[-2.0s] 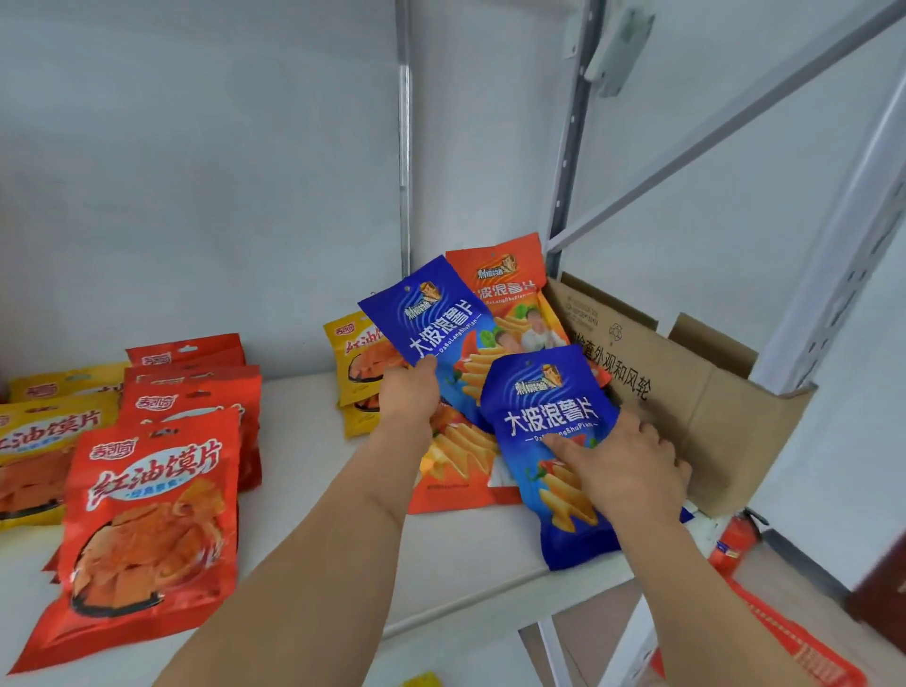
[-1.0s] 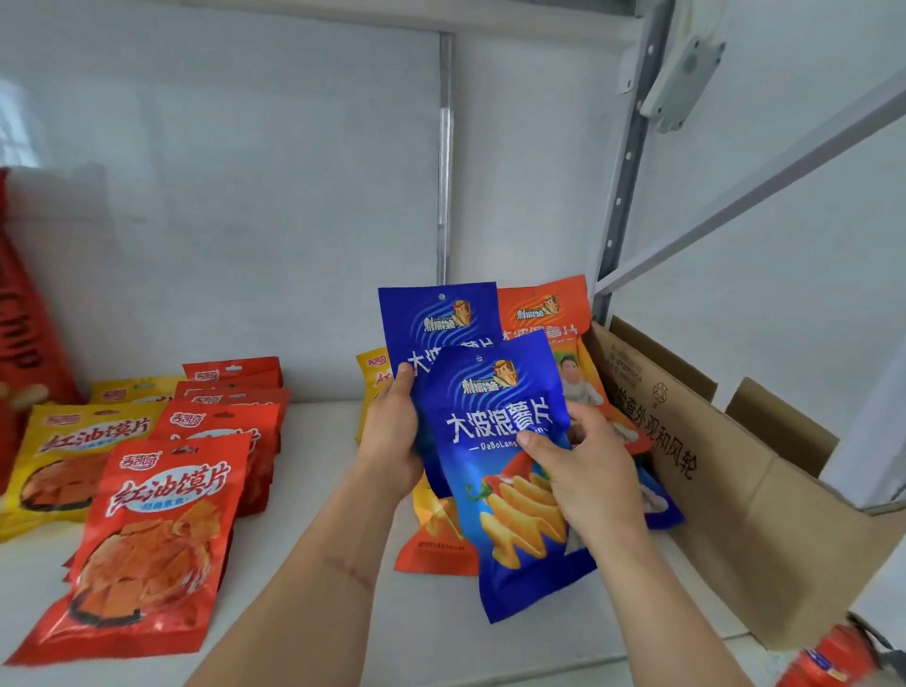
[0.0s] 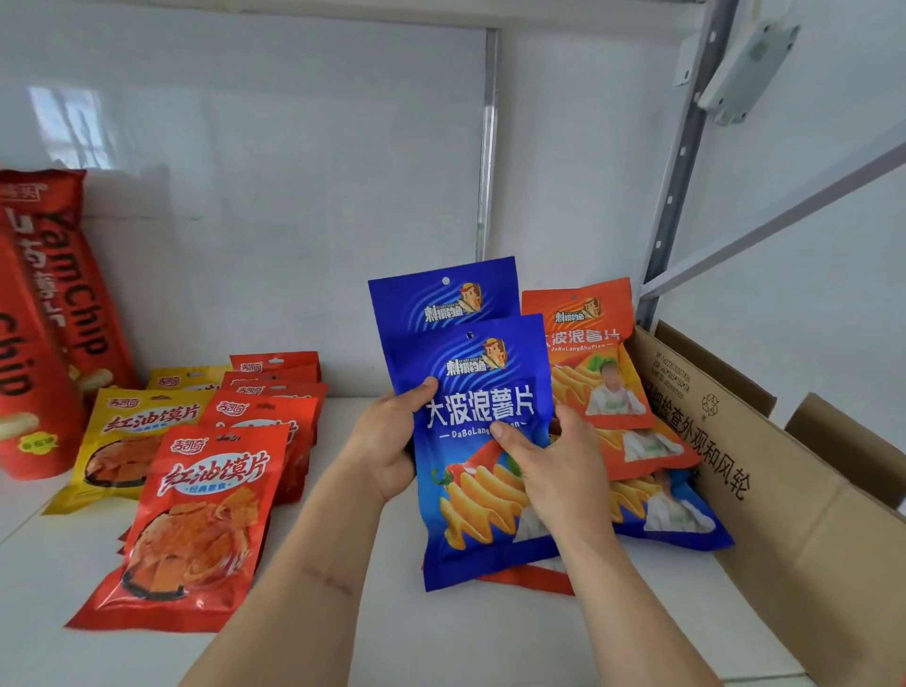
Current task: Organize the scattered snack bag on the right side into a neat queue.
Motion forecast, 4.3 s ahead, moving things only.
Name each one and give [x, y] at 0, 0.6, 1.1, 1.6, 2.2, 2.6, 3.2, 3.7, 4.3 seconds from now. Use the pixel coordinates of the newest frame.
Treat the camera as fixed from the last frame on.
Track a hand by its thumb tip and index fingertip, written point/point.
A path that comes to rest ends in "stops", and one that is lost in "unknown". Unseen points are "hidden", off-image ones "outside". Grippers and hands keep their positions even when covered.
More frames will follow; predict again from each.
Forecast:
blue potato chip bag: [442, 305] [386, 330] [394, 359] [395, 362] [380, 345] [379, 343] [388, 331] [399, 326] [397, 322]
blue potato chip bag: [478, 450] [419, 460] [445, 474] [458, 478] [465, 449] [469, 454] [432, 360] [431, 354] [419, 349]
blue potato chip bag: [665, 510] [665, 510] [717, 514] [689, 476] [685, 357] [602, 343] [472, 482] [506, 463] [510, 453]
left hand: [442, 381]/[449, 394] [379, 395]/[383, 396] [406, 416]/[412, 429] [408, 423]/[413, 438] [402, 405]/[407, 413] [400, 398]/[406, 408] [388, 382]/[412, 403] [440, 412]/[429, 398] [430, 408]/[421, 393]
right hand: [493, 417]/[534, 402] [607, 478]/[624, 491] [595, 479]/[675, 467] [583, 467]/[659, 447] [667, 388]/[741, 326] [602, 368]/[663, 297] [493, 504]/[499, 419] [505, 463]/[511, 411] [626, 395]/[614, 433]

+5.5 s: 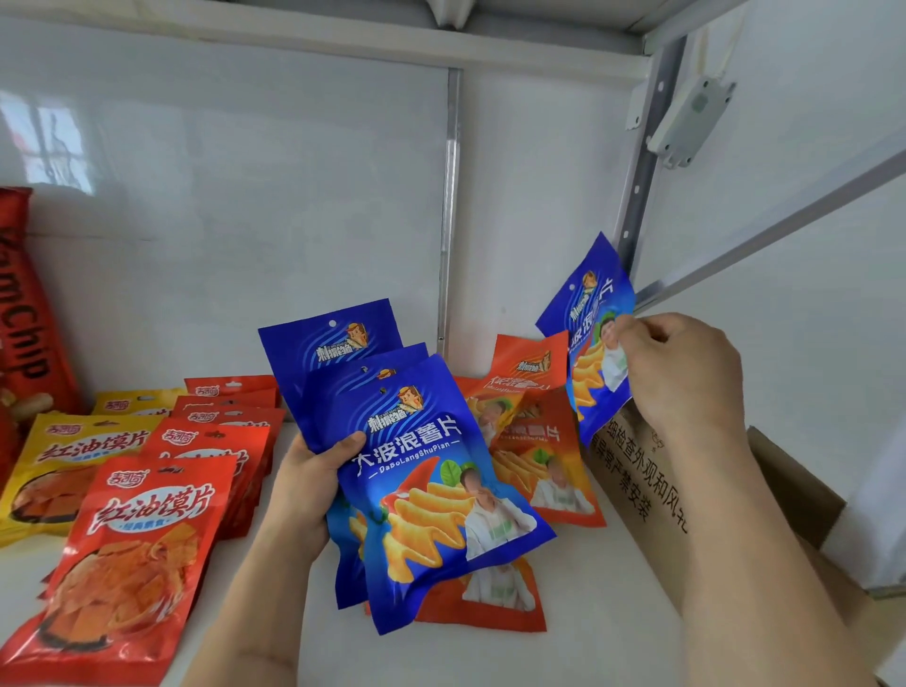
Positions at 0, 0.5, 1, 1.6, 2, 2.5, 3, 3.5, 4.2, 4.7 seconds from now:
blue potato chip bag: [326, 344] [318, 348] [329, 344] [319, 353] [315, 328] [228, 303] [310, 350] [296, 360] [301, 357] [301, 351]
blue potato chip bag: [354, 374] [336, 382] [355, 374] [363, 375] [357, 354] [249, 343] [333, 384] [321, 391] [323, 381] [319, 374]
blue potato chip bag: [428, 489] [401, 501] [400, 501] [372, 516] [345, 390] [240, 374] [331, 408] [316, 413] [342, 394] [338, 388]
blue potato chip bag: [590, 340] [502, 460] [484, 488] [441, 528] [405, 532] [221, 540] [307, 541] [313, 523] [351, 489] [347, 484]
pair of yellow snack bags: hidden hidden hidden hidden hidden [362, 415] [362, 415] [362, 415] [410, 401] [399, 375]
left hand: [365, 428]/[353, 414] [357, 431]/[347, 419] [364, 427]/[357, 417] [342, 402]/[338, 412] [357, 438]/[347, 426] [231, 411]/[222, 407] [313, 442]/[304, 443] [290, 442]/[285, 445] [294, 442]/[303, 444] [294, 438]/[301, 442]
right hand: [622, 310]/[630, 337] [560, 429]/[582, 460] [509, 445]/[545, 477] [469, 481]/[509, 492] [444, 477]/[489, 478] [310, 471]/[316, 484] [371, 490]/[385, 506] [365, 460]/[385, 495] [399, 404]/[436, 406] [397, 408]/[420, 396]

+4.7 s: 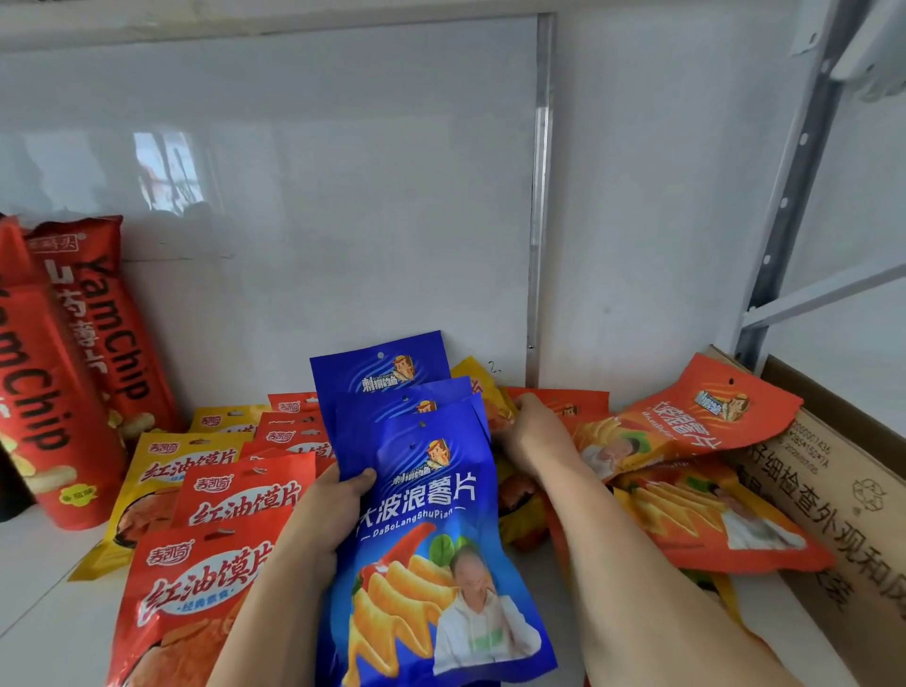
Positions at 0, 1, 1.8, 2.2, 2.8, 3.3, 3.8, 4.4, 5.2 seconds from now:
blue potato chip bag: [377, 368] [420, 345] [415, 350] stops
blue potato chip bag: [396, 395] [432, 377] [443, 385] [430, 387] stops
blue potato chip bag: [418, 411] [441, 393] [461, 422] [433, 427] stops
blue potato chip bag: [432, 550] [431, 523] [441, 571] [421, 599] stops
pair of yellow snack bags: [488, 404] [610, 375] [605, 391] [641, 360] [615, 389] [629, 379] [621, 386] [600, 419] [221, 508]
left hand: [373, 466]/[380, 470] [401, 421]/[401, 426] [418, 412]/[375, 379] [471, 372]/[454, 349] [535, 345]/[533, 354] [541, 349]/[563, 355] [554, 376]/[550, 362] [485, 335]/[478, 358] [92, 442]/[103, 446]
right hand: [483, 430]/[508, 414] [624, 370]/[645, 356] [602, 401]/[627, 379] [646, 376]/[654, 359] [639, 384]/[631, 374] [647, 370]/[644, 364] [639, 386]/[629, 391] [620, 424]/[619, 417] [266, 504]/[262, 501]

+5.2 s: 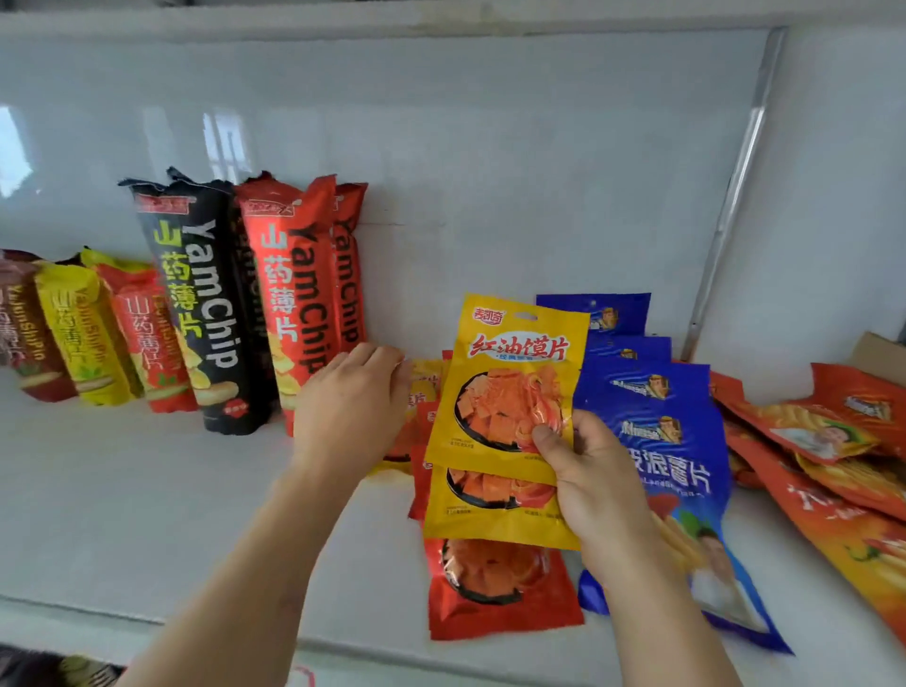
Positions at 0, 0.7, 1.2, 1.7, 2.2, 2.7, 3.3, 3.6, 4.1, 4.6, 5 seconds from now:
orange potato chip bag: [828, 418] [828, 418] [828, 418] [828, 418] [828, 418] [791, 424] [825, 426] [765, 436] [677, 403] [656, 394] [648, 386]
orange potato chip bag: [856, 479] [856, 479] [856, 479] [856, 479] [856, 479] [856, 479] [835, 468] [825, 463] [809, 454] [810, 455] [847, 410]
pair of yellow snack bags: [507, 418] [336, 462] [466, 428] stops
left hand: [395, 360]/[390, 366] [295, 417]/[297, 427] [346, 422]/[347, 432] [635, 465]/[618, 473] [840, 509]/[741, 477] [854, 440]/[782, 403] [798, 373]/[741, 362] [799, 399]/[784, 408] [703, 371]/[698, 368] [677, 366]/[669, 369] [658, 357]/[658, 362]
right hand: [539, 419]/[536, 416] [366, 455]/[387, 453] [400, 435]/[415, 432] [716, 481]/[726, 476] outside [843, 413]/[861, 416] outside/[898, 422] [882, 396]/[864, 423] [810, 449]/[848, 462] [803, 466]/[846, 467] [859, 429]/[888, 416]

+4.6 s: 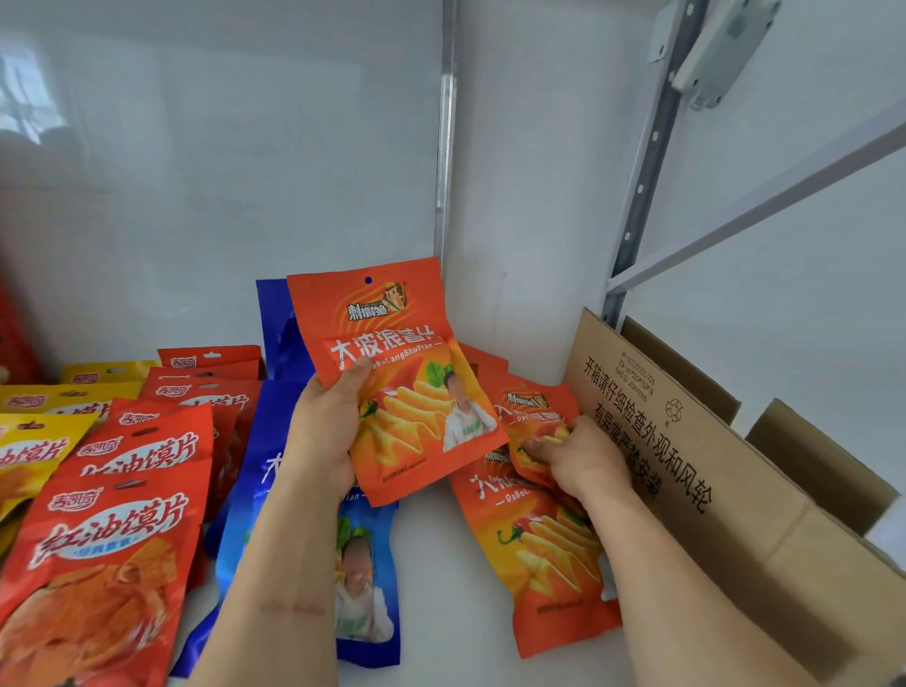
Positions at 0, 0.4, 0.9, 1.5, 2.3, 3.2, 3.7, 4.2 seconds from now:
orange potato chip bag: [396, 380] [389, 371] [384, 320] [412, 275] [338, 265] [344, 250] [391, 256] [371, 252]
orange potato chip bag: [538, 425] [544, 383] [456, 415] [439, 432] [406, 407] [393, 322] [413, 319] [396, 309]
orange potato chip bag: [541, 550] [541, 550] [541, 550] [541, 550] [555, 521] [478, 486] [464, 493] [444, 477]
orange potato chip bag: [484, 365] [484, 365] [484, 365] [484, 365] [484, 365] hidden hidden [522, 444]
left hand: [373, 353]/[374, 356] [356, 344]/[365, 348] [353, 344]/[375, 352] [422, 374]/[419, 364] [362, 348]/[357, 340] [362, 332]/[364, 329] [386, 326]/[387, 336] [393, 370]/[385, 351]
right hand: [522, 439]/[564, 433] [543, 402]/[571, 386] [456, 446]/[485, 407] [444, 440]/[472, 406] [569, 446]/[586, 460] [499, 412]/[516, 403] [481, 420]/[500, 420] [514, 380]/[513, 414]

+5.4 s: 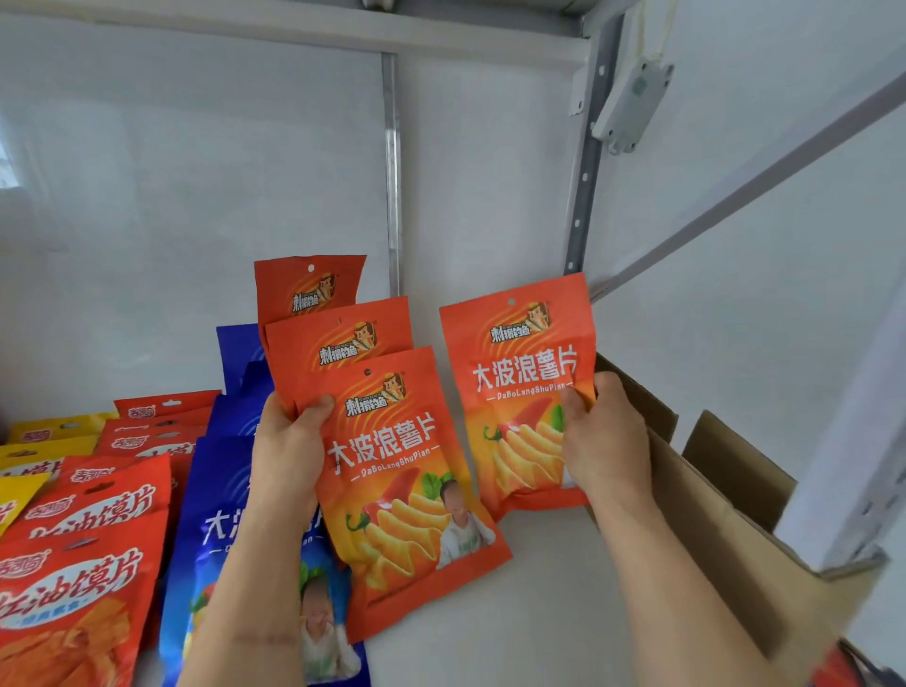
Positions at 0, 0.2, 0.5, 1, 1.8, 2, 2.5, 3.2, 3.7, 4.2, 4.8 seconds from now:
orange potato chip bag: [309, 288] [303, 279] [306, 269] [346, 280] [437, 356] [433, 361] [453, 360] stops
orange potato chip bag: [340, 343] [337, 330] [341, 324] [387, 327] [465, 376] [461, 378] [479, 378] [478, 370] stops
orange potato chip bag: [403, 489] [411, 480] [408, 466] [419, 379] [482, 399] [483, 401] [493, 402] [489, 396] stops
orange potato chip bag: [524, 397] [546, 384] [542, 404] [478, 523] [509, 528] [506, 531] [511, 527] [510, 504] [521, 511] stops
yellow snack bag: hidden hidden hidden hidden [399, 424] [399, 424] [399, 424] [399, 424] [399, 424] [358, 435] [349, 379]
left hand: [329, 387]/[320, 375] [322, 379]/[313, 372] [320, 375]/[310, 368] [369, 372]/[369, 366] [433, 381]/[455, 417] [422, 380]/[452, 409] [468, 403]/[452, 414] [474, 427]/[441, 424] [402, 402]/[394, 393] [331, 410]/[326, 395] [328, 438]/[320, 448]
right hand: [569, 382]/[576, 393] [591, 366]/[607, 364] [593, 364]/[605, 361] [511, 459]/[524, 461] [547, 465]/[546, 448] [549, 470]/[549, 455] [525, 463]/[557, 469] [524, 448]/[559, 457] [475, 436]/[494, 422] [385, 459]/[381, 476] [393, 407]/[401, 409]

